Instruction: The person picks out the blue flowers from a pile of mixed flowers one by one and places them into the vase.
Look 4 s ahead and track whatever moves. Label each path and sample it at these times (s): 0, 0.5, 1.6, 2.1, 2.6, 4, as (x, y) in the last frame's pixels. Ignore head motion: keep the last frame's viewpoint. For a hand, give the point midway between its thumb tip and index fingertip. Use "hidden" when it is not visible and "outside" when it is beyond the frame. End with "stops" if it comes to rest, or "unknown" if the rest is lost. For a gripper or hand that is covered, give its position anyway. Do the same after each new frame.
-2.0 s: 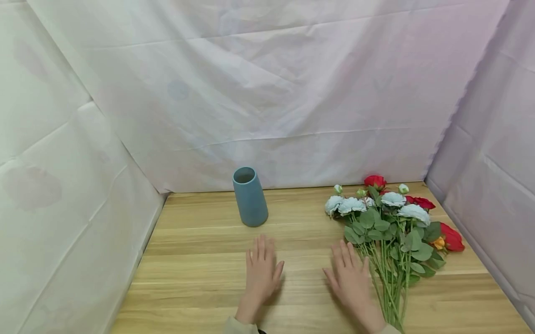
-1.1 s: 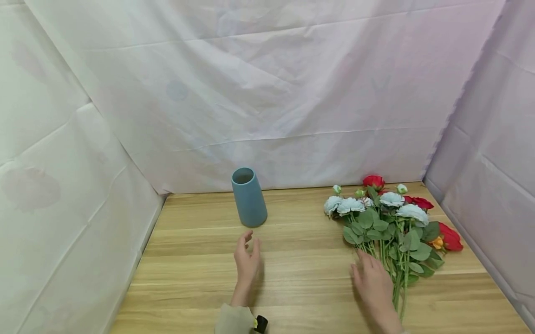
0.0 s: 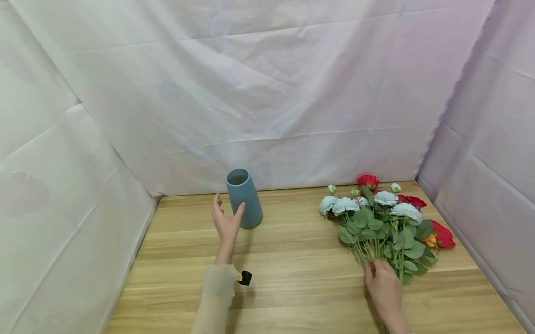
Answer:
left hand: (230, 199) (230, 193) (236, 189) (237, 187) (238, 186) (240, 192)

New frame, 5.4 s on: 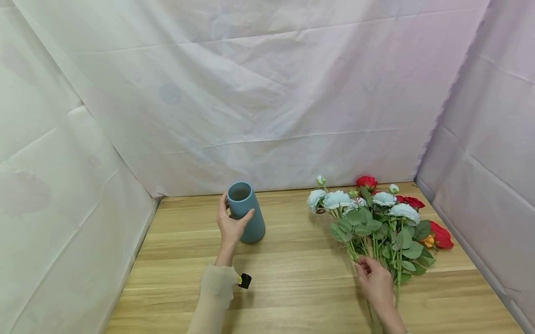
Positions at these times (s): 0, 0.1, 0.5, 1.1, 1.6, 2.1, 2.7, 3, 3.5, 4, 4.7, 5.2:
blue ceramic vase: (247, 212) (247, 214) (249, 217) (250, 223) (251, 227) (253, 231) (254, 236) stops
light blue flower stem: (344, 223) (344, 223) (344, 224) (341, 222) (341, 222) (340, 221) (339, 219) (335, 215) (322, 203) (307, 197) (296, 193) (289, 193)
left hand: (241, 201) (241, 202) (242, 205) (243, 212) (244, 216) (245, 222) (246, 227) (246, 227) (246, 228) (241, 229) (290, 250) (295, 252)
right hand: (359, 266) (358, 266) (358, 266) (355, 264) (355, 264) (353, 263) (351, 260) (348, 257) (330, 246) (315, 239) (302, 234) (292, 235)

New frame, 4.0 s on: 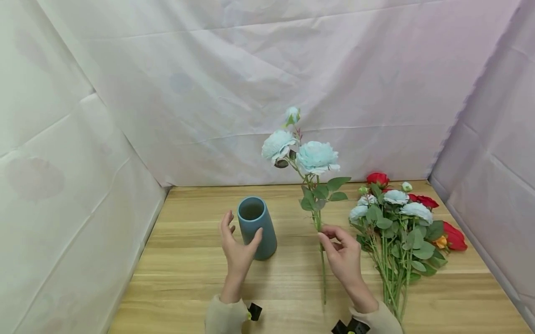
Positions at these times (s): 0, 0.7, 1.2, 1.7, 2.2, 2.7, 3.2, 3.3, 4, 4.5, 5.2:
light blue flower stem: (314, 192) (303, 187) (295, 187) (293, 186) (293, 185) (276, 181) (245, 149) (240, 142) (209, 109) (210, 113) (218, 125)
left hand: (246, 222) (295, 245) (300, 246) (298, 251) (297, 251) (286, 245) (260, 216) (256, 210) (239, 180) (237, 180) (238, 186)
right hand: (320, 235) (307, 229) (298, 229) (295, 227) (295, 228) (302, 228) (337, 239) (342, 240) (368, 245) stops

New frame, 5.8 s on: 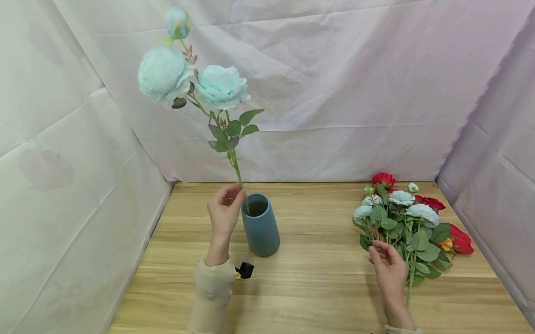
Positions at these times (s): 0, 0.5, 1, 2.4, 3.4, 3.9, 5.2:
light blue flower stem: (227, 133) (228, 138) (225, 145) (229, 158) (220, 162) stops
left hand: (242, 190) (241, 195) (240, 199) (244, 206) (241, 193) (240, 202) (264, 226)
right hand: (374, 247) (383, 248) (385, 255) (384, 262) stops

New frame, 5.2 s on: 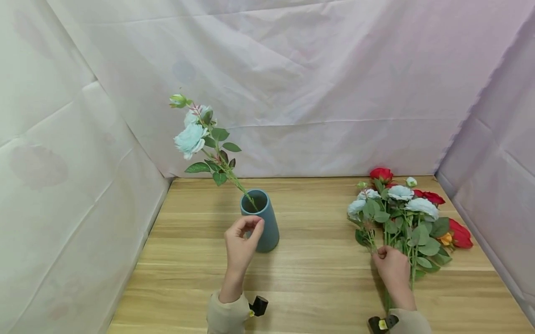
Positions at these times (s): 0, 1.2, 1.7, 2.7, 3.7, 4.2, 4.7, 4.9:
light blue flower stem: (368, 223) (369, 215) (375, 197) (355, 174) (324, 173) (313, 177) (308, 178) (307, 178)
left hand: (261, 222) (261, 223) (266, 227) (279, 231) (296, 238) (301, 239) stops
right hand: (379, 257) (382, 251) (379, 233) (353, 211) (322, 211) (311, 212) (306, 213) (305, 213)

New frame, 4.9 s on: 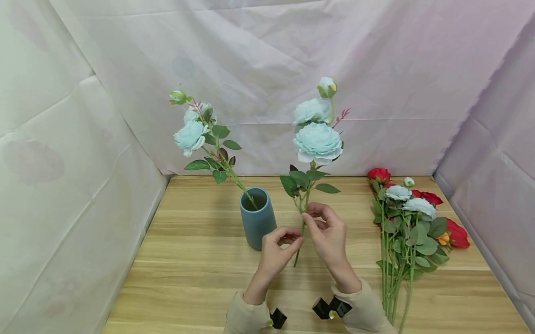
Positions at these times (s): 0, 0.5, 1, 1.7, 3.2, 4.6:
light blue flower stem: (308, 177) (306, 180) (304, 182) (299, 181) (273, 166) (246, 132)
left hand: (303, 238) (302, 238) (301, 237) (300, 239) (282, 224) (263, 194)
right hand: (306, 212) (304, 214) (303, 215) (300, 216) (332, 230) (340, 238)

